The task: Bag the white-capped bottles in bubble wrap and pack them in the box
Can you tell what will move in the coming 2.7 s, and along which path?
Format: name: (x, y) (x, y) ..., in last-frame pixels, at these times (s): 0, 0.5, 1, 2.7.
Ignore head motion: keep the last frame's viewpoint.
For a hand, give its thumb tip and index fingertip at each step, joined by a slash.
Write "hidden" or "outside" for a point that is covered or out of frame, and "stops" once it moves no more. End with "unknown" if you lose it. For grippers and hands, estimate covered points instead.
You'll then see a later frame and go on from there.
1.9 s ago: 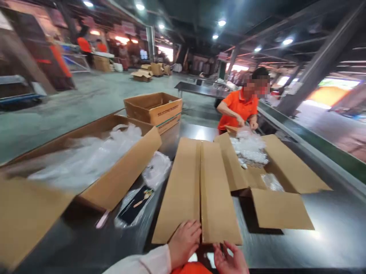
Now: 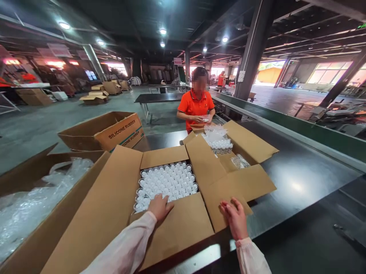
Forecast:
cardboard box full of white-capped bottles: (167, 196) (167, 193) (172, 212) (163, 195)
left hand: (171, 202)/(167, 197) (179, 206)/(171, 197) outside (227, 184)/(229, 175)
right hand: (227, 204)/(231, 200) (233, 211)/(230, 199) (232, 207)/(228, 197) (216, 171)/(218, 171)

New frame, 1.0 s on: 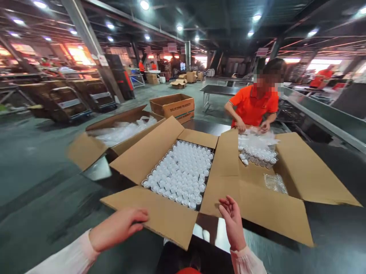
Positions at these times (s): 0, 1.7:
cardboard box full of white-capped bottles: (178, 177) (183, 167)
left hand: (144, 224)/(146, 229) (236, 190)/(244, 183)
right hand: (222, 205)/(226, 197) (235, 175)/(238, 177)

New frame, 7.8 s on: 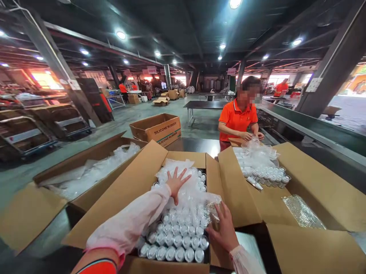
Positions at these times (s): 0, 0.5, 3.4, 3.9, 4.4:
bunch of bubble wrap bags: (180, 184) (170, 173) (164, 181) stops
bubble wrap bag: (205, 204) (193, 196) hidden (240, 219) (259, 241)
left hand: (175, 206)/(189, 174) (174, 177)/(179, 167) (168, 179)/(155, 169) (227, 214)/(222, 199) (253, 237)/(251, 233)
right hand: (207, 226)/(212, 204) (201, 203)/(201, 193) unknown

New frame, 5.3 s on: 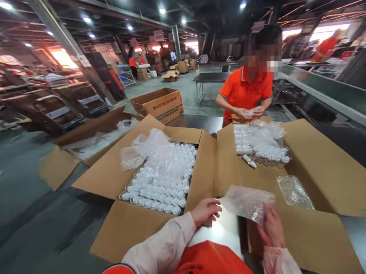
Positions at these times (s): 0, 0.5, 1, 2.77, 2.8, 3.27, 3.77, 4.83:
bubble wrap bag: hidden hidden (199, 218) (225, 222) (232, 220) (263, 216) (275, 234) (249, 196)
white-capped bottle: hidden hidden (196, 208) (222, 226) (229, 226) (264, 239) (275, 242) (249, 197)
left hand: (217, 205)/(218, 202) (185, 186)/(186, 186) (195, 230)/(199, 212) unknown

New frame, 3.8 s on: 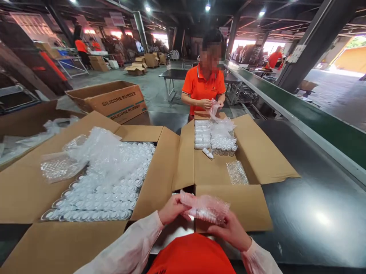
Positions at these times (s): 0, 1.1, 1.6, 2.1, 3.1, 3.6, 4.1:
bubble wrap bag: (204, 208) (204, 182) stops
white-capped bottle: (203, 215) (204, 180) (207, 180) stops
bubble wrap bag: (237, 173) (237, 173) (230, 171) (226, 167) (213, 162) (203, 171) (199, 196)
white-capped bottle: (208, 153) (208, 153) (209, 152) (212, 153) (204, 169) (202, 176) (196, 194)
left hand: (193, 209)/(196, 204) (181, 176)/(179, 179) (208, 156)/(210, 156) (212, 156)/(213, 153) (206, 173)/(210, 173) (204, 173)/(203, 179) (206, 183)/(213, 191)
right hand: (209, 224)/(206, 209) (204, 183)/(206, 182) (225, 162)/(227, 166) (222, 167)/(223, 166) (210, 184)/(203, 180) (201, 197)/(191, 197) (206, 198)/(201, 185)

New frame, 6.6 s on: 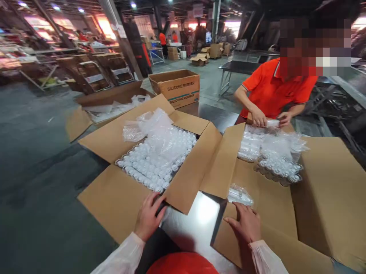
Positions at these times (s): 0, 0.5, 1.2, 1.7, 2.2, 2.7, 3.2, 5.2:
cardboard box full of white-capped bottles: (157, 158) (156, 157) (153, 156) (151, 156) (163, 156) (154, 156) (133, 137) (133, 137)
partly filled cardboard packing box: (266, 186) (265, 186) (247, 185) (254, 187) (242, 169) (238, 181) stops
bubble wrap bag: hidden hidden hidden (113, 188) (114, 193) (121, 196) (139, 180) (185, 200)
left hand: (164, 204)/(165, 195) (185, 185)/(185, 161) (181, 174)/(183, 161) (209, 181)/(206, 181) (132, 185)/(125, 181) (129, 194)/(128, 197) (145, 162)/(153, 164) (164, 203)/(181, 197)
right hand: (228, 217)/(232, 205) (217, 188)/(224, 191) (206, 180)/(211, 182) (213, 189)/(220, 194) (206, 179)/(220, 174) (156, 206)/(159, 187) (152, 179)/(159, 175) (187, 190)/(184, 193)

